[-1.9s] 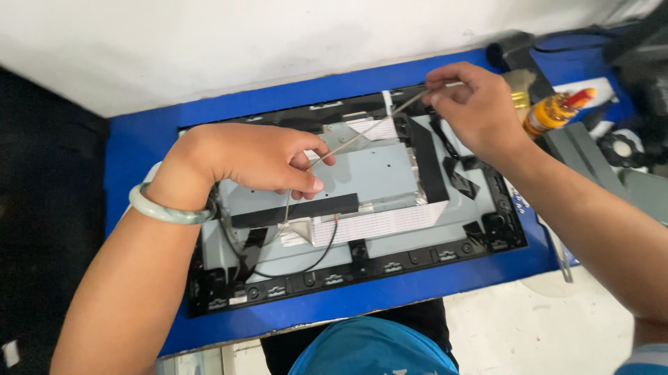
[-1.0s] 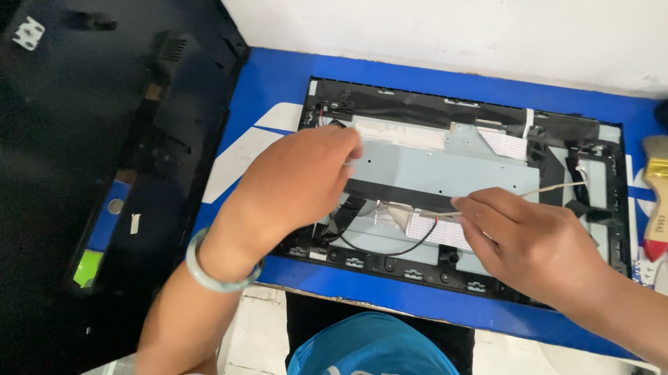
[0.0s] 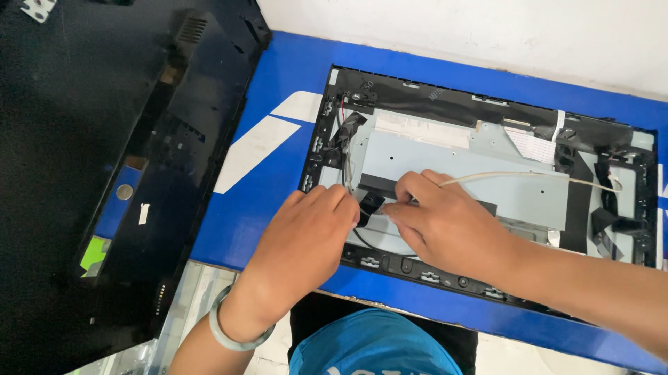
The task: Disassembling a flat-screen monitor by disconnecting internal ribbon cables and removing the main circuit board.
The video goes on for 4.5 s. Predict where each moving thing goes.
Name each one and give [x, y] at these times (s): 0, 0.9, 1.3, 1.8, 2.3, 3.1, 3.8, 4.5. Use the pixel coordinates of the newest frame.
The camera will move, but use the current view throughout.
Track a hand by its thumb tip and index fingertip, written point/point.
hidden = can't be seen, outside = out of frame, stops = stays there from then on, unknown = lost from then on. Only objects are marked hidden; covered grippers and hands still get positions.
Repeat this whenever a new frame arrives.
thin grey cable: [444, 184] [437, 199] [447, 209] [450, 219] stops
thin black cable: [359, 236] [359, 236] [359, 236] [351, 214] [345, 213] stops
left hand: [335, 217]/[346, 228] [333, 213]/[343, 217] [320, 127]/[328, 124] [341, 137]/[323, 146] [332, 128]/[325, 142] [334, 132]/[324, 139] stops
right hand: [395, 213]/[386, 214] [392, 226]/[379, 218] [393, 246]/[379, 224] [432, 273]/[409, 257] [380, 119]/[371, 123] [357, 115]/[349, 114] [364, 122]/[369, 115] [363, 120]/[375, 127]

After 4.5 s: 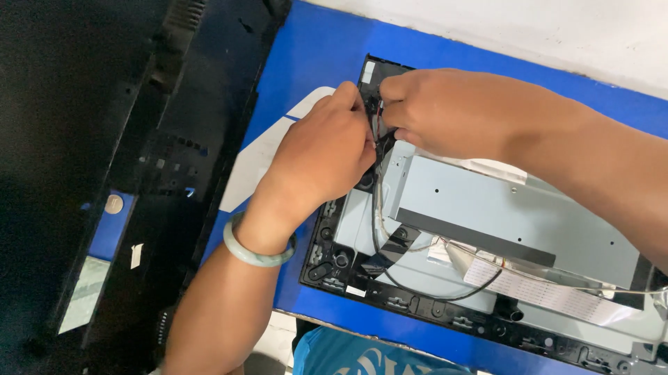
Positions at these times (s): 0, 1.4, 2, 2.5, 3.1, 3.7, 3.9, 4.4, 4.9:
black tape strip: [384, 141] [388, 136] [367, 130] [358, 128] [368, 146] [358, 135] [374, 150] [378, 136] [381, 142]
left hand: [367, 139]/[349, 153] [377, 148]/[359, 148] [376, 151]/[359, 130] [368, 146]/[375, 146] [357, 149]/[362, 145] [343, 134]/[354, 135] [348, 126]/[360, 142] [380, 144]/[372, 130] [380, 153]/[373, 124]
right hand: [405, 130]/[417, 140] [402, 140]/[402, 144] [376, 142]/[404, 144] [361, 132]/[380, 153] [382, 141]/[367, 140] [405, 136]/[384, 141] [420, 135]/[390, 143] [429, 131]/[393, 138] [419, 134]/[396, 141]

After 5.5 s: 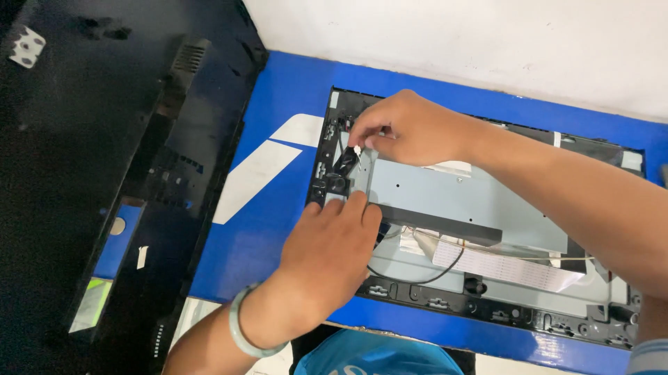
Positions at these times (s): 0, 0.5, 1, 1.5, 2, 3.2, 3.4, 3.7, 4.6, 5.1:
thin grey cable: [460, 246] [460, 246] [480, 248] [486, 246] [497, 252] [462, 239] [456, 238] stops
black tape strip: hidden hidden [380, 224] [378, 231] [375, 239] [372, 245] stops
left hand: [353, 262]/[369, 221] [357, 234]/[382, 218] [373, 233]/[383, 214] [367, 237]/[387, 217] [358, 245]/[386, 216] [428, 222]/[472, 227] [447, 231]/[501, 180] [374, 225]/[422, 146] [367, 223]/[393, 158] [369, 219]/[391, 152]
right hand: [370, 141]/[353, 145] [382, 148]/[359, 139] [395, 243]/[397, 243] [392, 237]/[396, 238] [396, 234]/[396, 231] [646, 281]/[644, 266] [565, 271]/[586, 226] [542, 253]/[537, 174] [536, 260]/[539, 182] [539, 257]/[549, 184]

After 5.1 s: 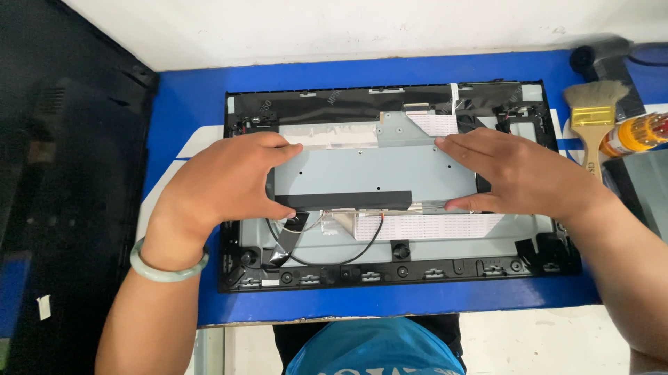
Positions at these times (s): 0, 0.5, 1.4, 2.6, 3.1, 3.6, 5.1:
opened flat-screen monitor panel: [394, 185] [394, 186] [387, 155] [364, 185] [368, 166] [375, 165] [384, 190]
grey metal circuit board housing: [376, 177] [376, 179] [377, 181] [370, 195] [370, 179] [369, 184] [371, 185]
left hand: [288, 216]/[296, 145] [290, 220]/[296, 153] [282, 231]/[298, 155] [292, 168]/[299, 161] [295, 205]/[297, 156] [285, 226]/[294, 155] [191, 143]/[204, 118]
right hand: [454, 213]/[441, 140] [452, 215]/[442, 142] [451, 205]/[446, 136] [478, 237]/[468, 196] [452, 196]/[443, 161] [446, 212]/[434, 148] [369, 178]/[354, 160]

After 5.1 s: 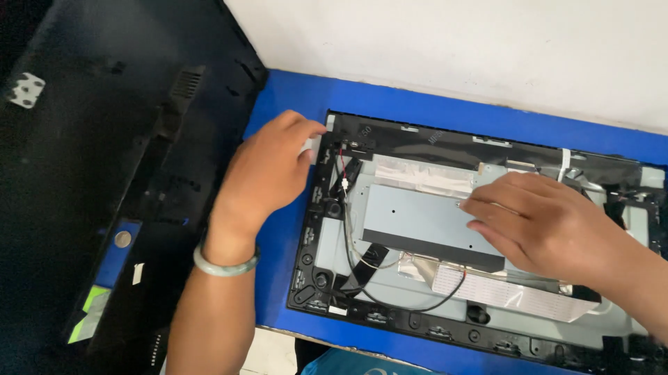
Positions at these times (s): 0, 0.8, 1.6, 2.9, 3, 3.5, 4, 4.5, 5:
thin black cable: [352, 271] [352, 271] [352, 271] [363, 268] [362, 268] [366, 267] [397, 256] [416, 238] [423, 235]
small black speaker module: [355, 148] [356, 141] [351, 142] [342, 150] stops
left hand: [306, 152]/[323, 131] [334, 139]/[337, 132] [328, 138]/[334, 136] [322, 145]/[332, 146] [322, 145]/[332, 146] [323, 146]/[332, 146] [323, 145]/[332, 144] [319, 150]/[331, 146] [327, 145]/[336, 141]
right hand: [477, 230]/[467, 208] [376, 149]/[378, 142] [371, 151]/[371, 141] [342, 167]/[348, 157] [341, 164]/[344, 157] [344, 168]/[353, 165] [341, 159]/[347, 161] [337, 156]/[344, 161] [332, 152]/[340, 157]

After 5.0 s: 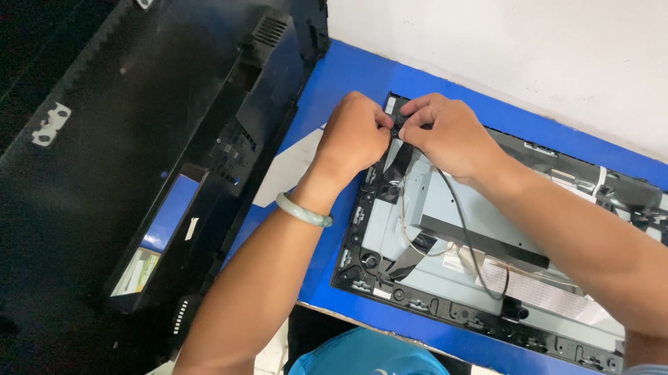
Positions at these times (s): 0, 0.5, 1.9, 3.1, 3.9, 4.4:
thin black cable: [464, 229] [412, 254] [384, 272] stops
small black speaker module: [401, 129] [403, 132] [414, 128] [426, 135] stops
left hand: [383, 126]/[388, 124] [383, 127]/[384, 116] [396, 100]/[391, 105] [637, 212]/[627, 206] [609, 209]/[615, 221] [642, 194]/[652, 200]
right hand: [396, 132]/[398, 140] [399, 125]/[396, 130] [435, 139]/[434, 136] outside outside outside

